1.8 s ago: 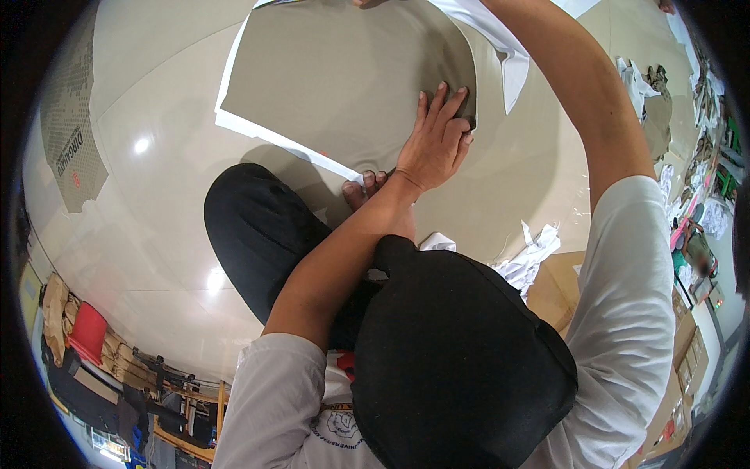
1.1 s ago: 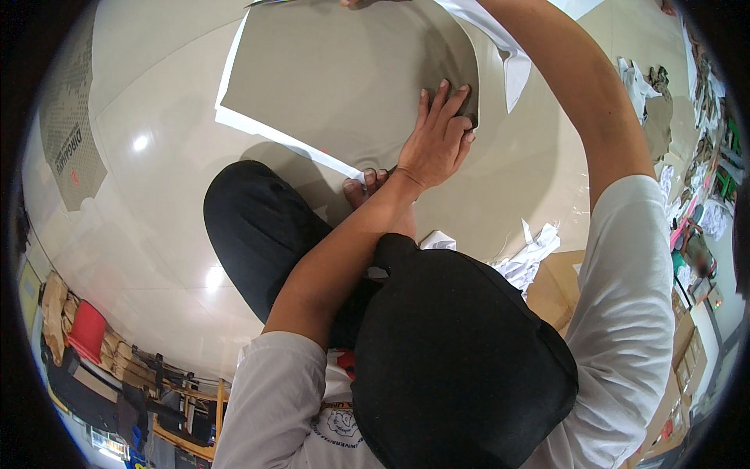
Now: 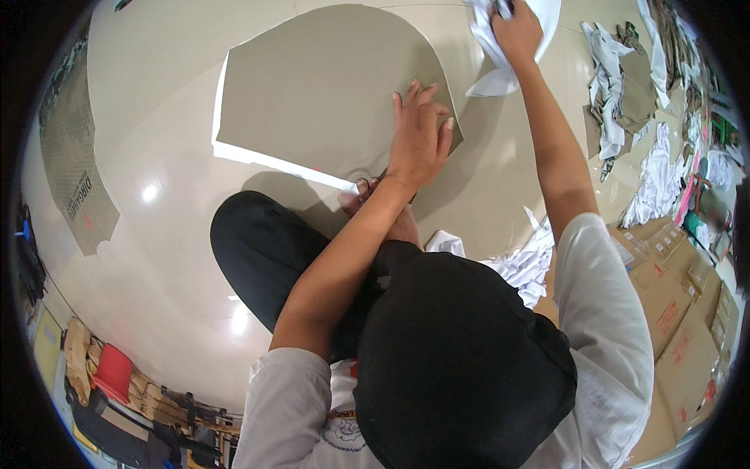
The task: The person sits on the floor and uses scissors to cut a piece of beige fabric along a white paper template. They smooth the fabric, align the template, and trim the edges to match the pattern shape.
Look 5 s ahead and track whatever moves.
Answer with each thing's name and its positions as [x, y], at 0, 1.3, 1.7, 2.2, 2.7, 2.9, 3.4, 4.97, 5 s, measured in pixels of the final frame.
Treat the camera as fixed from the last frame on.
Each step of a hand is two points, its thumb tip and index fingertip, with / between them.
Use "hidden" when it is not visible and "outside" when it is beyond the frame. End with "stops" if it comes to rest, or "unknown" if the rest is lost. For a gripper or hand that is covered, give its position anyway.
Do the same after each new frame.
beige fabric panel with white border: [334, 96] [321, 57] [316, 57] [314, 51] [314, 51] [314, 52] [313, 55] [364, 92] [365, 92]
black scissors: [503, 8] [498, 222] [486, 204] [482, 203] [480, 201] [481, 200] [480, 200] [489, 195] [489, 196]
white fabric offcut: [506, 49] [533, 245] stops
left hand: [450, 125]/[443, 110] [340, 49]/[332, 4] [397, 98]/[385, 86] [386, 92]/[381, 88] [385, 90]/[381, 87] [385, 89]/[380, 85] [371, 69]/[351, 34] [462, 70]/[463, 42] [463, 68]/[464, 40]
right hand: [492, 3]/[507, 0] [482, 236]/[494, 234] [471, 219]/[483, 218] [469, 216]/[479, 216] [467, 215]/[478, 216] [468, 215]/[478, 217] [467, 214]/[479, 217] [476, 213]/[480, 218] [476, 214]/[480, 218]

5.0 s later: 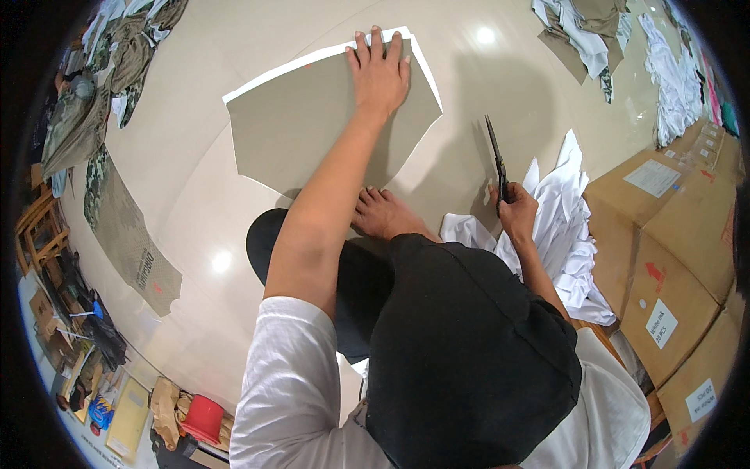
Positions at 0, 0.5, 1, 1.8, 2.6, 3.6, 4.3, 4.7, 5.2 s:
left hand: [407, 58]/[395, 34] [405, 39]/[398, 35] [407, 39]/[397, 38] [401, 38]/[383, 19] [416, 62]/[403, 32] [361, 65]/[339, 34] [297, 87]/[273, 70] [232, 123]/[224, 132] [234, 116]/[229, 123]
right hand: [491, 189]/[500, 193] [487, 194]/[500, 199] [487, 194]/[499, 199] [487, 194]/[501, 200] [489, 193]/[502, 199] [490, 194]/[501, 199] [494, 193]/[508, 196] [496, 197]/[519, 195] [500, 200]/[512, 191]

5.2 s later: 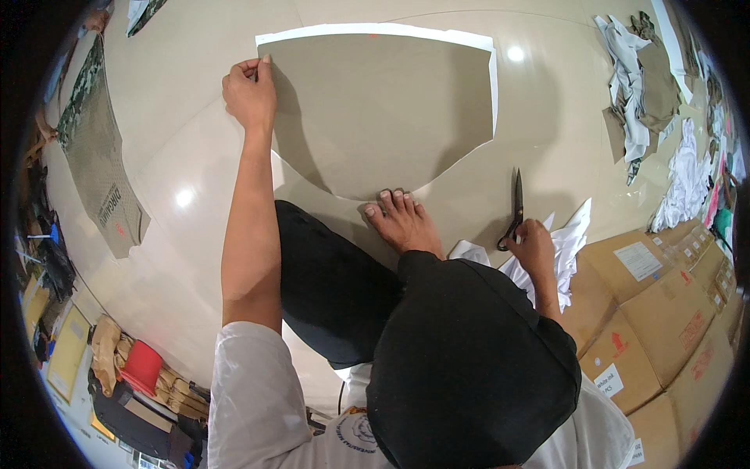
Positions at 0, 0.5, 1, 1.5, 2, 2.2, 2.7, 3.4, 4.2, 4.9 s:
beige fabric panel with white border: [377, 108] [368, 108] [364, 111] [363, 108] [357, 111] [360, 108] [359, 110] [356, 110] [354, 111] [350, 106]
black scissors: [517, 216] [496, 214] stops
left hand: [267, 60]/[258, 65] [269, 58]/[261, 64] [268, 60]/[257, 65] [270, 54]/[261, 59] [267, 57]/[261, 70] [270, 53]/[264, 66] [270, 52]/[264, 64] [268, 83]/[258, 101] [259, 108]/[250, 123] [242, 87]/[223, 85]
right hand: [509, 236]/[522, 232] [295, 22]/[290, 19] [268, 44]/[265, 40] [266, 40]/[256, 36] [266, 43]/[254, 36] [272, 36]/[259, 30] [267, 37]/[257, 31] [264, 42]/[258, 32] [261, 41]/[260, 28] [265, 16]/[268, 0]

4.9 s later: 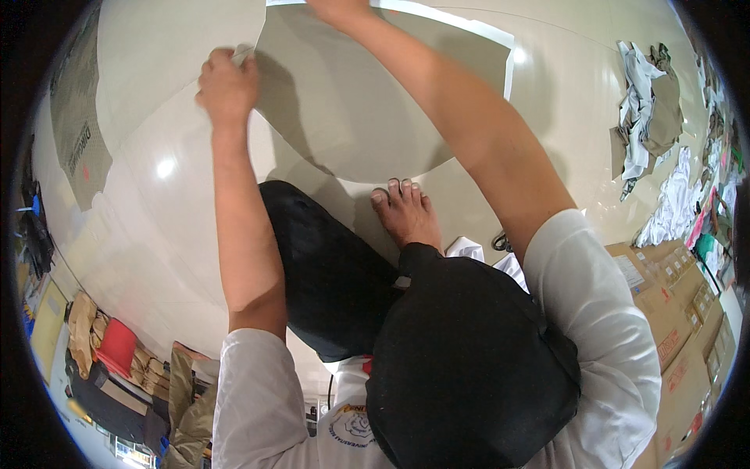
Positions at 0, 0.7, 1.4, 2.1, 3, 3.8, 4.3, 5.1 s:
beige fabric panel with white border: [370, 89] [380, 81] [380, 81] [380, 81] [373, 73] [373, 69] stops
left hand: [250, 55]/[229, 51] [317, 21]/outside [270, 31]/[237, 12] [470, 85]/[469, 47] [474, 57]/[464, 11] [476, 54]/[475, 16] [469, 70]/[474, 33] [467, 63]/[471, 28]
right hand: outside [427, 68]/[450, 36] [459, 101]/[476, 76] [481, 215]/[496, 196] [423, 183]/[425, 147] [435, 175]/[441, 141] [455, 152]/[461, 125] [456, 153]/[459, 126]

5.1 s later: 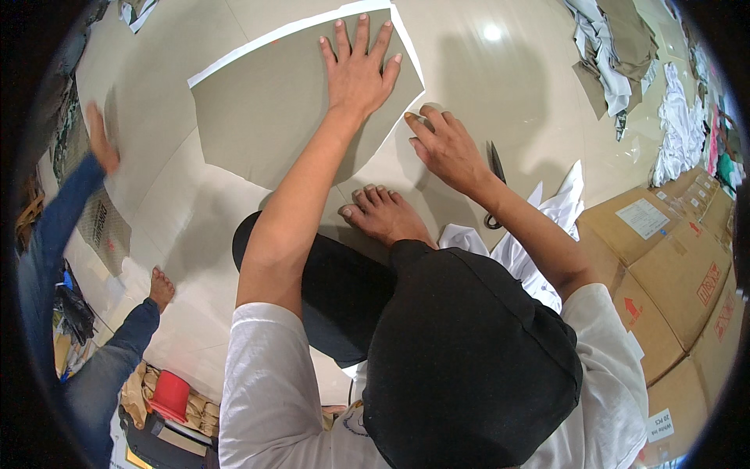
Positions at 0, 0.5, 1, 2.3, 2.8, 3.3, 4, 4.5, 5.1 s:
black scissors: [497, 176] [493, 177] [502, 192] [441, 137] [440, 135] [440, 135] [437, 136] [431, 120] [431, 121]
left hand: [398, 57]/[388, 23] [406, 93]/[404, 55] [401, 85]/[388, 46] unknown
right hand: [418, 145]/[409, 118] [483, 176]/[490, 163] [498, 220]/[508, 208] [441, 161]/[450, 174] [440, 159]/[450, 174] [440, 159]/[449, 174] [438, 160]/[446, 175] [432, 146]/[441, 160] [432, 147]/[441, 163]

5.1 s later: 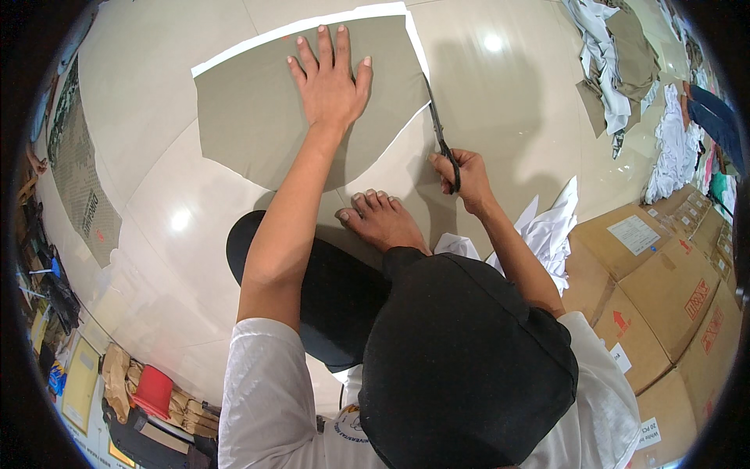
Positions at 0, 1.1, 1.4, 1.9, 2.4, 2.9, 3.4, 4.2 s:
black scissors: [439, 131] [436, 116] [433, 104] [431, 104] [429, 92] [429, 94] [424, 83] [423, 81]
right hand: [432, 155]/[440, 172] [428, 140]/[436, 157] [424, 128]/[434, 146] [422, 127]/[432, 143] [420, 114]/[429, 132] [420, 118]/[432, 134] [416, 106]/[426, 122] [415, 101]/[424, 119]

